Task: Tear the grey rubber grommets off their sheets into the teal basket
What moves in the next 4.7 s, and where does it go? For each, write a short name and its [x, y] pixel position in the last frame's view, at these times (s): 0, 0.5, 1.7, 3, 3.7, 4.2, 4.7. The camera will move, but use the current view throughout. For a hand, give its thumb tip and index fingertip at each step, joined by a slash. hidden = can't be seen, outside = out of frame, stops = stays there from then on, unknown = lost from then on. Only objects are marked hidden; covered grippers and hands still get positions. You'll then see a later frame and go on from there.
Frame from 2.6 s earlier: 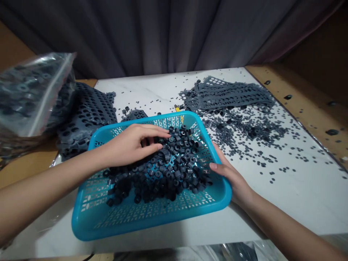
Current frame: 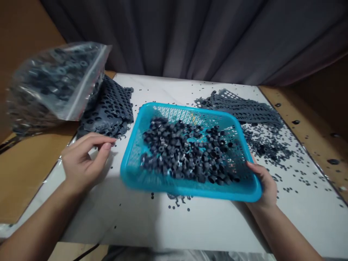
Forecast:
teal plastic basket: [189, 152] [185, 153] [175, 90] stops
grey rubber grommet sheet: [177, 196] [177, 196] [177, 196] [158, 130] [156, 132] [157, 133] [158, 138]
left hand: [111, 145]/[115, 143] [111, 145]/[115, 144] [149, 169]/[144, 176] [167, 138]/[160, 152] [163, 146]/[166, 148] [165, 146]/[163, 147] [168, 158]/[166, 156]
right hand: [244, 160]/[240, 141] [246, 160]/[235, 143] [191, 168]/[196, 165] [176, 136]/[181, 144] [200, 120]/[195, 136] [196, 134]/[191, 127] [171, 157]/[180, 160]

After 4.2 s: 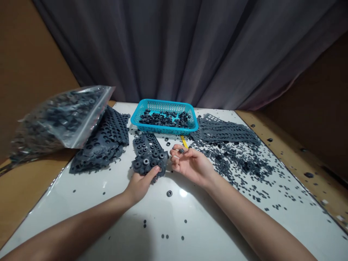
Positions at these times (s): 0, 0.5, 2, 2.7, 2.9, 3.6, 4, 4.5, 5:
grey rubber grommet sheet: [150, 155] [150, 159] [151, 158] [149, 153] [150, 156] [150, 158] [150, 153] [156, 167] [164, 174]
small bunch of grey rubber grommets: [182, 151] hidden hidden hidden [175, 159] [176, 169] [178, 160] [179, 151] [180, 149]
left hand: [157, 167]/[156, 168] [160, 179]/[158, 177] [162, 171]/[165, 168] [152, 158]/[147, 171] [157, 164]/[157, 175] [162, 172]/[165, 177] [157, 160]/[156, 168] [169, 184]/[167, 183] [165, 181]/[173, 189]
right hand: [183, 155]/[178, 149] [161, 177]/[170, 181] [163, 173]/[173, 179] [177, 158]/[178, 163] [175, 158]/[173, 163] [164, 169]/[172, 178] [179, 149]/[186, 160] [182, 151]/[177, 149] [184, 142]/[176, 141]

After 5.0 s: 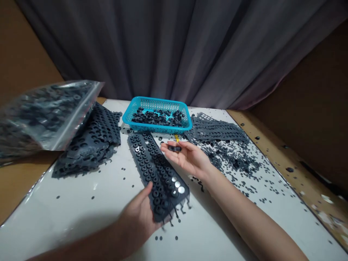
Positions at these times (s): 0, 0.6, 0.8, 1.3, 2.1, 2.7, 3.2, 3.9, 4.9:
grey rubber grommet sheet: [158, 175] [151, 171] [150, 170] [141, 158] [141, 162] [144, 160] [140, 162] [133, 135] [141, 99]
left hand: [159, 182]/[167, 189] [157, 185]/[158, 175] [155, 193]/[163, 179] [151, 159]/[154, 162] [145, 171]/[146, 176] [148, 162]/[153, 162] [139, 157]/[141, 162] [113, 174]/[132, 123] [163, 96]/[148, 113]
right hand: [178, 141]/[170, 141] [172, 158]/[172, 157] [168, 183]/[174, 178] [149, 168]/[154, 174] [151, 172]/[156, 171] [152, 165]/[159, 171] [176, 126]/[179, 137] [158, 113]/[163, 129] [154, 112]/[171, 127]

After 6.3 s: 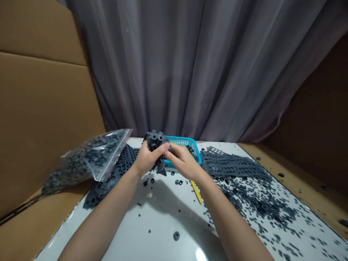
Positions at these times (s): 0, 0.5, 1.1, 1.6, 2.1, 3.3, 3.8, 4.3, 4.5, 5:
grey rubber grommet sheet: [157, 147] [154, 150] [153, 145] [157, 149] [157, 156] [155, 148] [165, 161] [160, 159] [159, 156] [155, 163]
left hand: [167, 143]/[163, 146] [153, 138]/[148, 147] [155, 133]/[153, 138] [164, 148]/[162, 145] [153, 138]/[149, 148] [162, 154]/[161, 147] [155, 155]/[169, 154] [174, 148]/[174, 150] [169, 141]/[168, 147] [168, 144]/[159, 149]
right hand: [163, 150]/[168, 158] [181, 138]/[184, 149] [182, 149]/[185, 149] [165, 155]/[176, 158] [179, 137]/[183, 149] [176, 145]/[176, 148] [174, 148]/[175, 148] [172, 154]/[180, 159] [166, 152]/[172, 159] [159, 155]/[163, 164]

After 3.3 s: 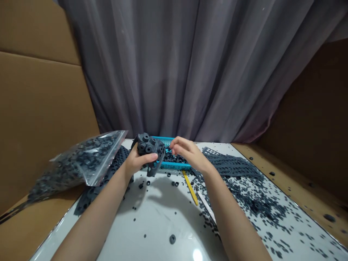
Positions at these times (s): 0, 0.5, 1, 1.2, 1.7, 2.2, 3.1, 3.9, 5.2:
grey rubber grommet sheet: [150, 150] [160, 163] [155, 161] [154, 158] [151, 166] [148, 163] [153, 154] [154, 164] [155, 153]
left hand: [157, 156]/[157, 149] [151, 157]/[165, 156] [170, 150]/[169, 152] [165, 143]/[164, 149] [164, 146]/[155, 151] [146, 129]/[138, 148] [164, 146]/[164, 152] [151, 135]/[145, 150] [166, 150]/[165, 143]
right hand: [172, 147]/[172, 150] [169, 150]/[171, 149] [167, 155]/[176, 161] [161, 154]/[168, 161] [155, 157]/[158, 166] [184, 137]/[181, 149] [165, 153]/[170, 154] [179, 139]/[182, 150] [194, 133]/[188, 148]

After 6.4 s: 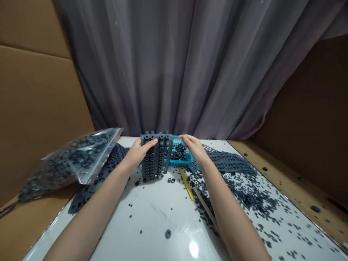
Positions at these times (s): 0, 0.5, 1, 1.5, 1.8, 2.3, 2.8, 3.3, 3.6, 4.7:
grey rubber grommet sheet: [156, 152] [152, 150] [152, 147] [155, 151] [155, 147] [152, 154] [147, 150] [149, 149] [151, 152] [150, 152]
left hand: [159, 139]/[159, 141] [152, 134]/[152, 136] [154, 137]/[151, 134] [161, 143]/[159, 139] [162, 147]/[163, 138] [160, 140]/[157, 144] [154, 135]/[149, 141] [159, 142]/[158, 145] [160, 140]/[157, 149] [160, 147]/[160, 151]
right hand: [183, 136]/[178, 138] [178, 139]/[175, 128] [175, 141]/[174, 136] [168, 146]/[172, 143] [164, 148]/[169, 148] [161, 146]/[165, 151] [177, 134]/[174, 138] [163, 147]/[167, 150] [159, 146]/[162, 157] [161, 147]/[169, 155]

